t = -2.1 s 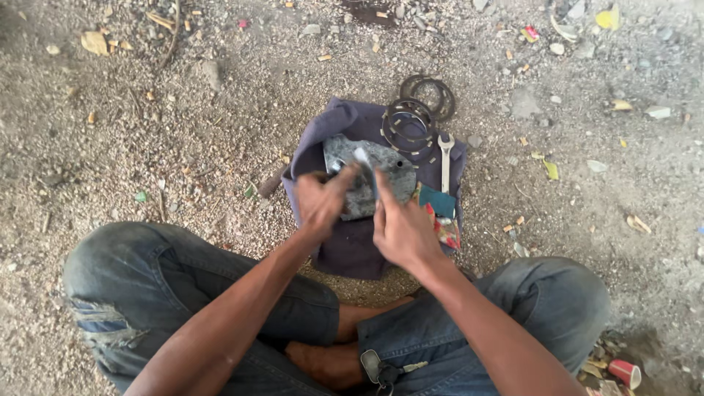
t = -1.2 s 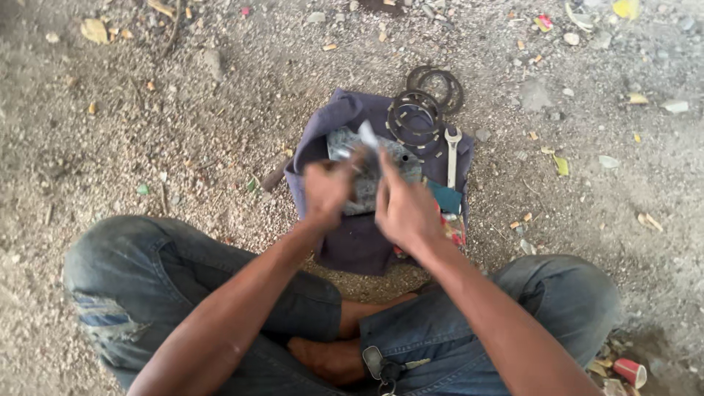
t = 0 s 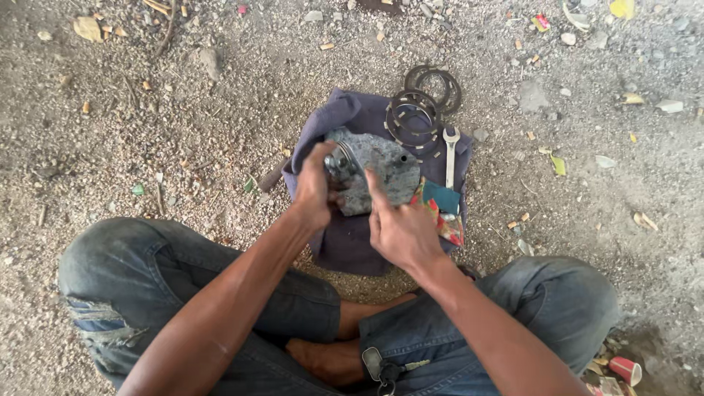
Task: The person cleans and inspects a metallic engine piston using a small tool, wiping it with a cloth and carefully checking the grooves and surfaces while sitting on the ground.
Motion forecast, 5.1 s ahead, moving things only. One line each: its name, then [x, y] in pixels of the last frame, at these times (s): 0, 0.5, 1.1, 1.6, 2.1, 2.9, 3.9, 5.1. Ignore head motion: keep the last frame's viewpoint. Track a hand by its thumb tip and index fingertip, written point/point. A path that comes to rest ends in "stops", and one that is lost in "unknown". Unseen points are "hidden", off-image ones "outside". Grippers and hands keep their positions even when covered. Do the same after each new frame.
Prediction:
silver engine piston: [342, 162] [355, 157] [355, 161] [343, 150] [354, 162] [359, 167] [375, 187] [351, 164]
flat metal blade: [356, 158] [368, 150] [360, 148] [360, 152] [361, 142] [366, 153] [384, 169] [367, 157]
left hand: [331, 147]/[345, 164] [342, 141]/[360, 164] [337, 147]/[359, 175] [320, 138]/[351, 164] [337, 144]/[360, 165] [341, 152]/[368, 184] [380, 197]/[376, 195] [355, 159]/[344, 171]
right hand: [374, 209]/[372, 162] [388, 195]/[382, 153] [382, 193]/[376, 150] [387, 194]/[376, 154] [386, 185]/[378, 149] [387, 192]/[380, 155] [376, 211]/[396, 199] [385, 195]/[382, 154]

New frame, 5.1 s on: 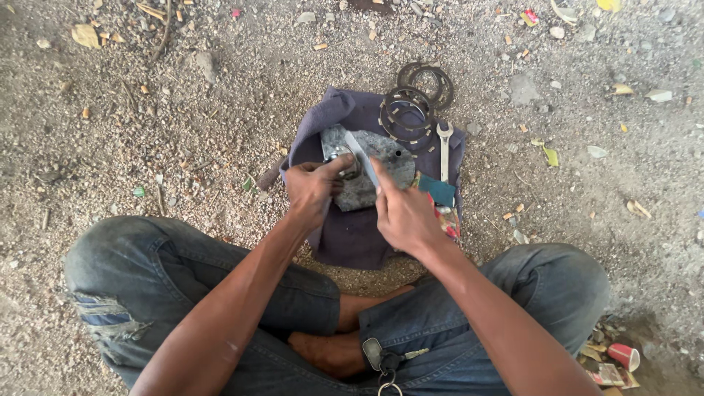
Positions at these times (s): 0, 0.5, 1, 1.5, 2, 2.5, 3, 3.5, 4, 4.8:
silver engine piston: [345, 164] [340, 163] [357, 172] [356, 171] [344, 175] [342, 166] [342, 164] [340, 154] [345, 155] [316, 121]
flat metal blade: [361, 156] [359, 160] [366, 149] [367, 148] [357, 150] [355, 152] [352, 150] [352, 145] [353, 141] [393, 143]
left hand: [349, 159]/[339, 171] [343, 160]/[333, 170] [362, 174]/[347, 183] [353, 162]/[348, 177] [339, 156]/[349, 170] [333, 150]/[345, 177] [329, 148]/[346, 172] [321, 139]/[345, 165] [327, 141]/[351, 162] [282, 122]/[320, 141]
right hand: [380, 192]/[375, 153] [377, 195]/[373, 158] [383, 191]/[382, 155] [384, 192]/[383, 154] [378, 197]/[374, 156] [378, 196]/[374, 153] [379, 196]/[372, 155] [382, 189]/[373, 148] [385, 182]/[375, 150] [415, 172]/[406, 148]

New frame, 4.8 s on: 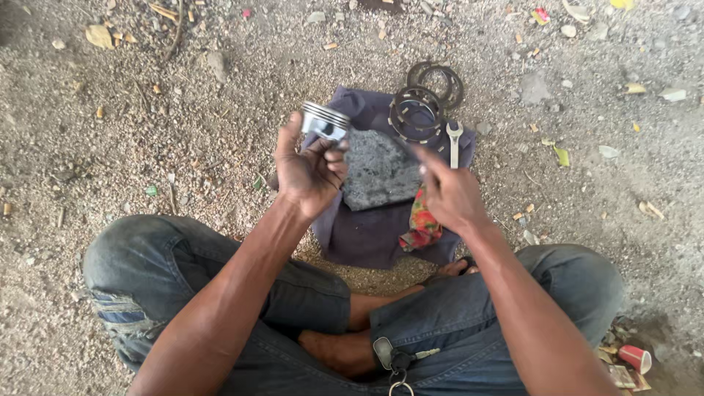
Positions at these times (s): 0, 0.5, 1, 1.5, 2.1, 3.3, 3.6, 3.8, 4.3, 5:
silver engine piston: [326, 122] [359, 161] [367, 168] [367, 166] [371, 171] [382, 185] [368, 176] [354, 176] [365, 169] [365, 150]
flat metal blade: [401, 144] [406, 136] [384, 150] [384, 149] [381, 150] [392, 158] [381, 154] [380, 159] [380, 149] [383, 125]
left hand: [293, 122]/[329, 141] [364, 183]/[353, 142] [365, 191]/[362, 151] [361, 186]/[364, 150] [360, 190]/[369, 154] [362, 194]/[389, 179] [360, 185]/[376, 179] [348, 184]/[372, 179] [350, 189]/[361, 151] [380, 168]/[362, 146]
right hand: [423, 173]/[415, 149] [424, 163]/[414, 158] [404, 173]/[402, 159] [404, 173]/[403, 158] [401, 173]/[400, 157] [414, 170]/[405, 160] [405, 167]/[396, 157] [406, 171]/[398, 160] [400, 167]/[397, 155] [395, 145]/[394, 127]

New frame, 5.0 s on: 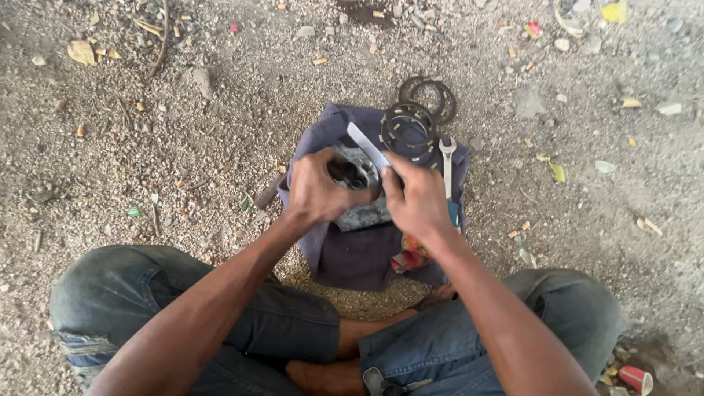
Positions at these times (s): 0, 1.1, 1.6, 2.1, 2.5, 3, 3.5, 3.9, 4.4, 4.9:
silver engine piston: [351, 172] [345, 158] [361, 176] [348, 168] [365, 187] [352, 168] [350, 167] [346, 163] [357, 164] [358, 175]
flat metal blade: [368, 146] [353, 138] [364, 139] [360, 151] [359, 144] [356, 145] [357, 145] [359, 142] [379, 144] [370, 163]
left hand: [368, 191]/[348, 166] [337, 142]/[339, 156] [362, 161]/[354, 183] [342, 153]/[346, 175] [357, 169]/[367, 187] [336, 153]/[356, 182] [332, 151]/[359, 186] [322, 148]/[355, 180] [332, 152]/[371, 172] [354, 168]/[366, 179]
right hand: [383, 168]/[381, 148] [379, 166]/[373, 148] [382, 172]/[378, 150] [377, 184]/[375, 162] [379, 173]/[374, 152] [381, 175]/[374, 155] [386, 175]/[384, 156] [387, 175]/[383, 151] [398, 171]/[398, 156] [399, 177]/[393, 164]

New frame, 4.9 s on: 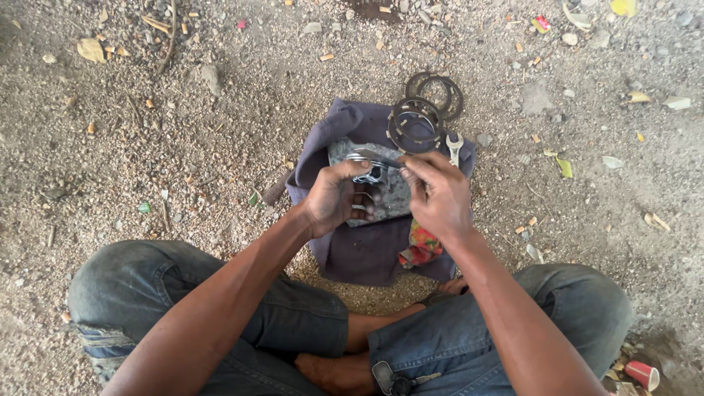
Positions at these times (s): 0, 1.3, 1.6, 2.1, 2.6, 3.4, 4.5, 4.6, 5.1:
silver engine piston: [368, 171] [371, 174] [379, 174] [382, 176] [386, 180] [390, 170] [378, 174] [384, 175] [378, 175]
flat metal blade: [381, 158] [389, 160] [405, 166] [409, 165] [408, 166] [414, 157] [394, 161] [407, 160] [398, 166]
left hand: [365, 163]/[376, 175] [382, 181]/[377, 171] [385, 182]/[385, 176] [383, 188]/[392, 175] [379, 194]/[393, 183] [375, 174]/[387, 177] [386, 182]/[387, 178] [389, 188]/[393, 176] [385, 184]/[386, 179]
right hand: [410, 173]/[404, 160] [413, 157]/[402, 156] [423, 163]/[411, 154] [426, 171]/[412, 157] [419, 175]/[406, 159] [427, 159]/[423, 151] [415, 159]/[407, 157] [424, 166]/[412, 152] [413, 163]/[406, 159]

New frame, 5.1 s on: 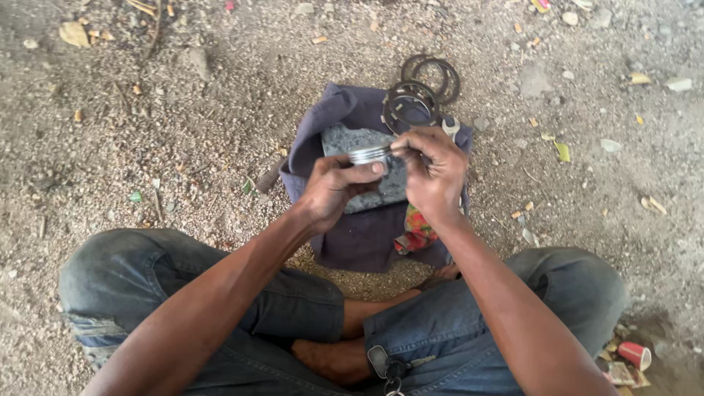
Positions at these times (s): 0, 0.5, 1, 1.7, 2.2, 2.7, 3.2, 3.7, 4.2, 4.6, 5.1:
silver engine piston: [371, 160] [369, 158] [370, 156] [372, 158] [371, 159] [372, 164] [370, 160] [354, 176] stops
flat metal blade: [391, 150] [392, 150] [388, 159] [379, 167] [384, 159] [395, 152] [389, 151] [365, 175] [373, 170] [365, 170] [372, 166]
left hand: [378, 168]/[379, 164] [379, 169]/[379, 157] [382, 176]/[381, 156] [385, 174]/[381, 155] [382, 178]/[379, 156] [380, 178]/[385, 157] [365, 170]/[392, 148] [350, 151]/[373, 157] [353, 153]/[377, 163] [352, 150]/[372, 159] [355, 154]/[373, 165]
right hand: [407, 147]/[398, 143] [410, 148]/[398, 144] [397, 157]/[394, 155] [403, 161]/[393, 156] [408, 153]/[394, 150] [410, 143]/[402, 137] [407, 143]/[396, 139] [392, 172]/[374, 166] [391, 158]/[376, 155] [396, 172]/[374, 168] [381, 159]/[369, 154]

